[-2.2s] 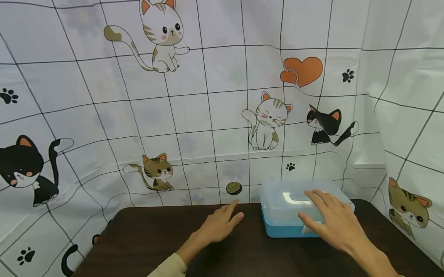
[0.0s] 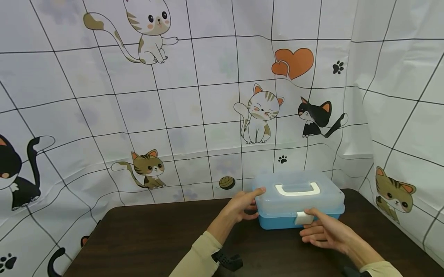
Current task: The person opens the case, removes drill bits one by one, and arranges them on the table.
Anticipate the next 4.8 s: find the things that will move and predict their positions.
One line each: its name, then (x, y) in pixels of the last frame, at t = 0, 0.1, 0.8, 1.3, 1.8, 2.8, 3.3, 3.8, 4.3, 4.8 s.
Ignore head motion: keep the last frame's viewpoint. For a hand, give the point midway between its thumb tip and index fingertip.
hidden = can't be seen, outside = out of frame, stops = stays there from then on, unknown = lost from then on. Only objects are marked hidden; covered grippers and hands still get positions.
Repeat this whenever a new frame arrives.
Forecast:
left hand: (258, 192) (257, 191) (257, 192) (257, 192) (257, 192) (257, 192) (256, 191) (258, 183) (268, 197) (268, 198)
right hand: (301, 218) (302, 219) (302, 220) (305, 216) (309, 218) (304, 229) (303, 228) (330, 188) (319, 198) (320, 200)

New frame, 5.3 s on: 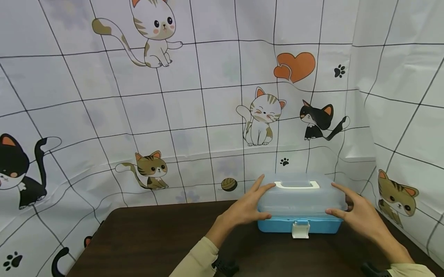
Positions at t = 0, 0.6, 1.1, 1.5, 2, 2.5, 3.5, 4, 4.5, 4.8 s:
blue plastic case with clear lid: (300, 205) (296, 209) (292, 215) (286, 225) (284, 226) (284, 227) (280, 229) (279, 230) stops
left hand: (271, 199) (263, 195) (253, 188) (242, 180) (233, 185) (232, 186) (230, 185) (229, 186) (229, 193) (230, 196)
right hand: (324, 196) (328, 193) (330, 189) (329, 190) (321, 195) unknown

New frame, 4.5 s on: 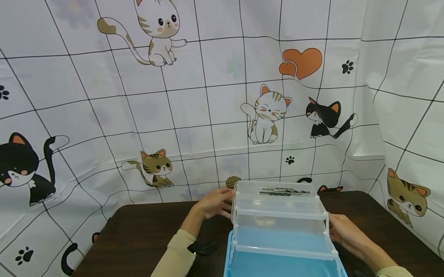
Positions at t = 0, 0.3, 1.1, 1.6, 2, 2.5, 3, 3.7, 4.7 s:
thick black and gold drill bit: (294, 192) (294, 192) (294, 192) (294, 192) (294, 192) (294, 192) (294, 192) (294, 192) (283, 191)
left hand: (234, 191) (234, 195) (233, 201) (232, 204) (228, 193) (236, 185) (236, 190) stops
right hand: (313, 214) (313, 215) (312, 215) (311, 218) (312, 216) (323, 199) (305, 186) (291, 190) (290, 193)

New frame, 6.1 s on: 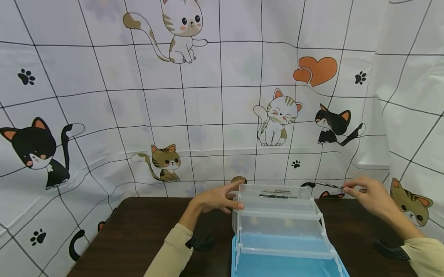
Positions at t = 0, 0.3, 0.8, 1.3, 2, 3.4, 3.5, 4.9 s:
thick black and gold drill bit: (330, 185) (331, 197) (326, 214) (326, 219) (327, 220) hidden hidden (327, 219)
thin silver drill bit: hidden hidden hidden hidden hidden (275, 193) (275, 193) (316, 191)
right hand: (338, 187) (338, 198) (330, 214) (330, 219) (328, 213) (282, 196) (282, 196) (323, 194)

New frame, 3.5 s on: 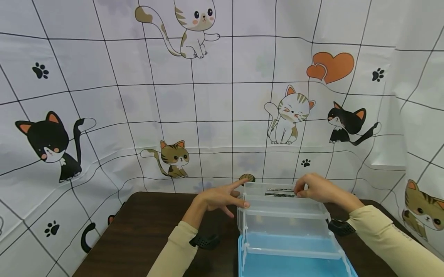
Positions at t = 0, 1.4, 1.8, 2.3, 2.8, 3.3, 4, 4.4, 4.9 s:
thin silver drill bit: (285, 192) (327, 191) (338, 214) (335, 222) (334, 222) (335, 222) (339, 224) stops
right hand: (291, 195) (334, 194) (344, 216) (339, 224) (336, 224) (335, 220) (317, 182) (291, 182) (283, 194)

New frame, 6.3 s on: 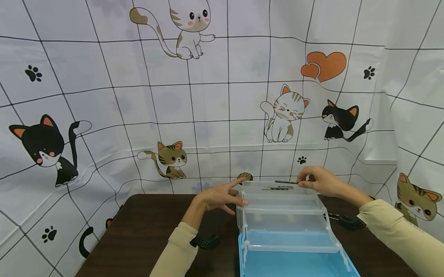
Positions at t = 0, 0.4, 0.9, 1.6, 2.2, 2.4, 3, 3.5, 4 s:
slim black drill bit: (288, 182) (313, 180) (335, 203) (334, 221) (334, 221) (334, 221) (337, 222) hidden hidden
right hand: (295, 184) (320, 185) (341, 205) (338, 222) (337, 223) (337, 223) (323, 192) (288, 185) (280, 188)

